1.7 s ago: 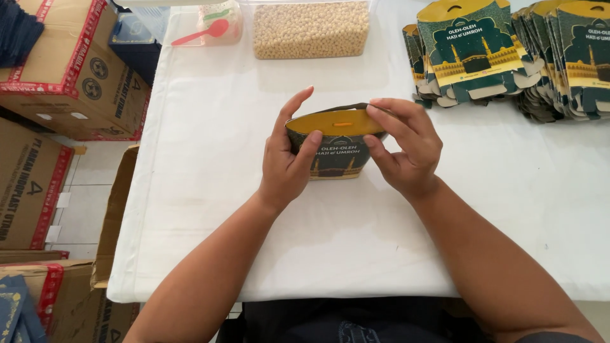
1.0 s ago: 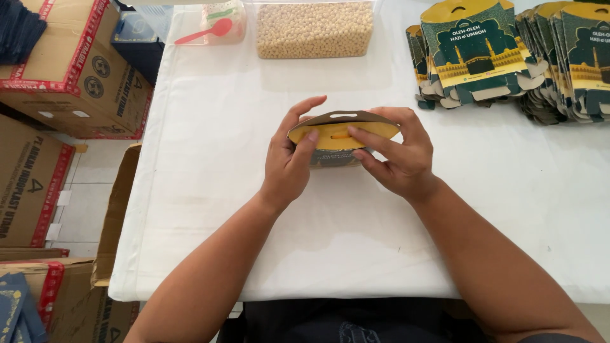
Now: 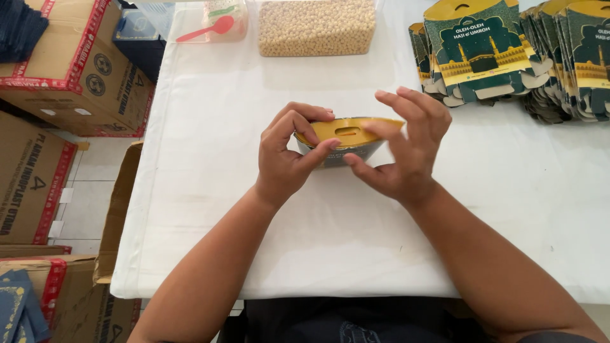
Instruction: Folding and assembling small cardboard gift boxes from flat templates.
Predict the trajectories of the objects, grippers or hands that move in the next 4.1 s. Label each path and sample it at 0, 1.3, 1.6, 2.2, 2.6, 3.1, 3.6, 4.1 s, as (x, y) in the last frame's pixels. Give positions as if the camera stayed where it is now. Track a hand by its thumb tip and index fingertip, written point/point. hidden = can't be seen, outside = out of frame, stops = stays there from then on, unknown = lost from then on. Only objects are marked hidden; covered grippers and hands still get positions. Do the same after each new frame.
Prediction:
green and gold cardboard gift box: (347, 140) (336, 109) (337, 109) (181, 141) (96, 216) hidden hidden hidden
green and gold cardboard gift box: (478, 47) (478, 47) (478, 47) (478, 47) (478, 47) (478, 47) (478, 40) (505, 7)
left hand: (341, 142)/(314, 145) (318, 124)/(302, 94) (325, 134)/(300, 89) (164, 165)/(116, 131) (53, 239)/(41, 226) (116, 134)/(100, 111) (363, 161)/(362, 128) (361, 147)/(360, 121)
right hand: (341, 158)/(366, 129) (362, 110)/(353, 107) (360, 112)/(352, 116) (360, 126)/(347, 134) (355, 131)/(345, 135) (349, 135)/(344, 133) (438, 56)/(458, 52) (503, 26)/(501, 44)

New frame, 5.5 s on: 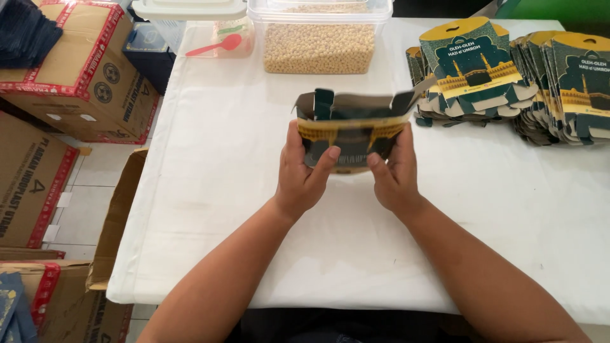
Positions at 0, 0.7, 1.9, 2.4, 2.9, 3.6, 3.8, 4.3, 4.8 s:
green and gold cardboard gift box: (353, 136) (353, 137) (359, 148) (368, 159) (355, 149) (359, 142) (362, 145) (360, 145) (349, 155)
left hand: (333, 148)/(323, 131) (339, 148)/(321, 125) (372, 187)/(321, 143) (353, 174)/(360, 162) (335, 149)/(338, 131) (357, 184)/(360, 162) (352, 182)/(355, 157) (349, 180)/(354, 174) (334, 181)/(305, 93)
right hand: (372, 152)/(378, 121) (362, 146)/(376, 123) (376, 165)/(387, 139) (374, 168)/(362, 156) (401, 156)/(389, 135) (358, 190)/(386, 167) (360, 183)/(373, 163) (365, 182)/(365, 165) (365, 234)/(378, 177)

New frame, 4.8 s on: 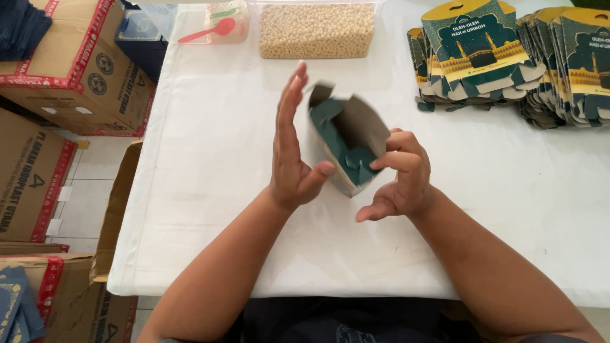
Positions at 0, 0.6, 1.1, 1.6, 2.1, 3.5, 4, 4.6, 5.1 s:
green and gold cardboard gift box: (347, 141) (378, 128) (362, 135) (350, 131) (353, 128) (355, 121) (358, 120) (357, 126) (346, 129)
left hand: (331, 168)/(298, 75) (369, 168)/(376, 144) (365, 189)/(369, 173) (363, 183)/(364, 175) (368, 180)/(349, 148) (347, 142)/(356, 117) (360, 151)/(349, 136) (346, 141)/(358, 126) (348, 142)/(352, 128)
right hand: (364, 222)/(377, 163) (391, 135)/(389, 128) (385, 175)/(389, 158) (373, 182)/(368, 168) (367, 192)/(375, 157) (348, 144)/(365, 133) (359, 135)/(367, 143) (397, 134)/(371, 119) (363, 139)/(359, 124)

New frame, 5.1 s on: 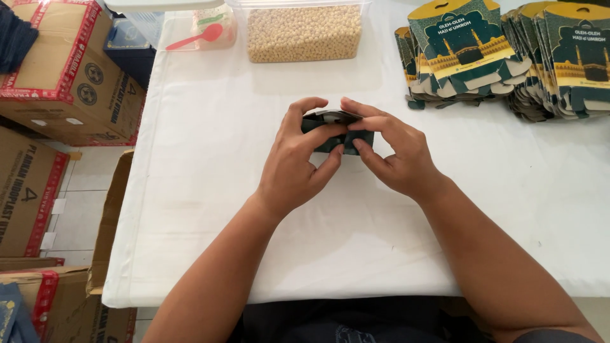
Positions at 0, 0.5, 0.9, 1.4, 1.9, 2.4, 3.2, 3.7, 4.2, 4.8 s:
green and gold cardboard gift box: (337, 131) (336, 132) (338, 116) (334, 120) (344, 135) (354, 135) (356, 113) (353, 141) (352, 140) (347, 91)
left hand: (340, 145)/(344, 130) (346, 151)/(340, 140) (334, 137)/(316, 107) (315, 125)/(288, 91) (361, 182)/(338, 123) (367, 181)/(347, 141) (368, 187)/(352, 107) (354, 192)/(341, 129) (347, 161)/(343, 122) (293, 106)/(275, 75)
right hand: (355, 140)/(349, 126) (348, 142)/(343, 129) (357, 135)/(371, 107) (352, 151)/(386, 112) (385, 190)/(361, 143) (350, 159)/(374, 107) (356, 143)/(393, 89) (357, 173)/(384, 103) (354, 158)/(370, 125) (364, 129)/(417, 72)

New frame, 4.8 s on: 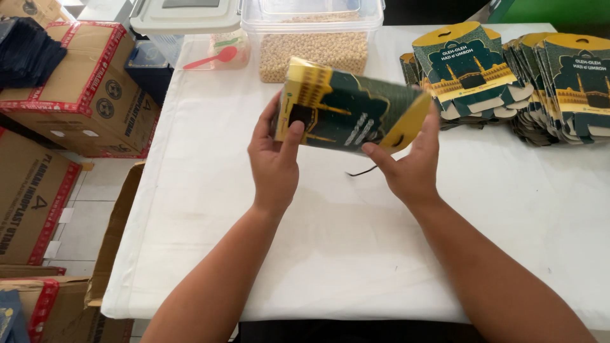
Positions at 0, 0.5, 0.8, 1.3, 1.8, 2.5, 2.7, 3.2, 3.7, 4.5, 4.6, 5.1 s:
green and gold cardboard gift box: (351, 110) (346, 136) (334, 143) (326, 145) (348, 152) (342, 155) (344, 152) (340, 159) (347, 163) (338, 130) (339, 130) (332, 138)
short black cord: (362, 172) (380, 100) (370, 139) (368, 160) hidden hidden hidden hidden hidden hidden hidden hidden
left hand: (298, 122)/(283, 93) (347, 157)/(303, 97) (367, 185)/(309, 97) (329, 162)/(335, 107) (335, 162)/(336, 118) (317, 143)/(329, 123) (317, 139)/(317, 118) (339, 157)/(314, 166) (325, 147)/(299, 93) (330, 146)/(313, 118) (330, 145)/(311, 117) (326, 176)/(296, 123)
right hand: (366, 146)/(418, 94) (383, 132)/(393, 105) (371, 140)/(361, 128) (382, 162)/(378, 157) (382, 154)/(382, 144) (359, 163)/(376, 140) (360, 158)/(393, 119) (326, 182)/(332, 144) (375, 154)/(385, 128) (351, 141)/(350, 136) (350, 140)/(349, 136) (364, 148)/(357, 139)

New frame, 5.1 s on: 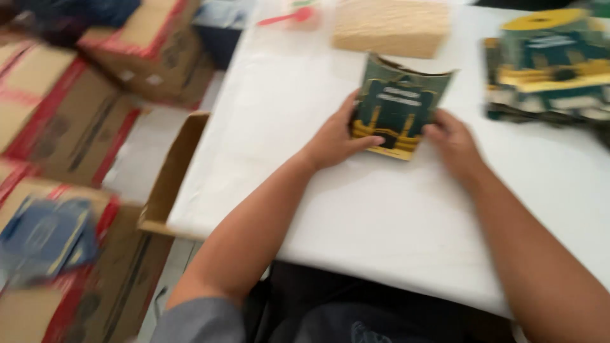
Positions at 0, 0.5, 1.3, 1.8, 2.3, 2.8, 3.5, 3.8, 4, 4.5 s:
green and gold cardboard gift box: (398, 108) (129, 108) hidden hidden hidden hidden hidden hidden hidden hidden
green and gold cardboard gift box: (551, 59) (551, 59) (551, 59) (554, 53) (583, 13) (398, 116) (429, 87) (423, 103) (425, 107) (436, 94)
left hand: (388, 141)/(367, 86) (109, 133)/(99, 122) (332, 92)/(329, 65) (404, 142)/(406, 113) (406, 128)/(408, 110) (388, 101)/(387, 100) (414, 115)/(398, 85) (412, 127)/(388, 90) (419, 130)/(391, 96) (433, 168)/(415, 66)
right hand: (427, 125)/(420, 116) (423, 126)/(415, 125) (411, 127)/(408, 125) (509, 69)/(561, 46) (602, 38)/(609, 29) (427, 100)/(433, 110) (441, 119)/(449, 85) (434, 123)/(458, 75) (435, 122)/(449, 84) (436, 134)/(447, 86)

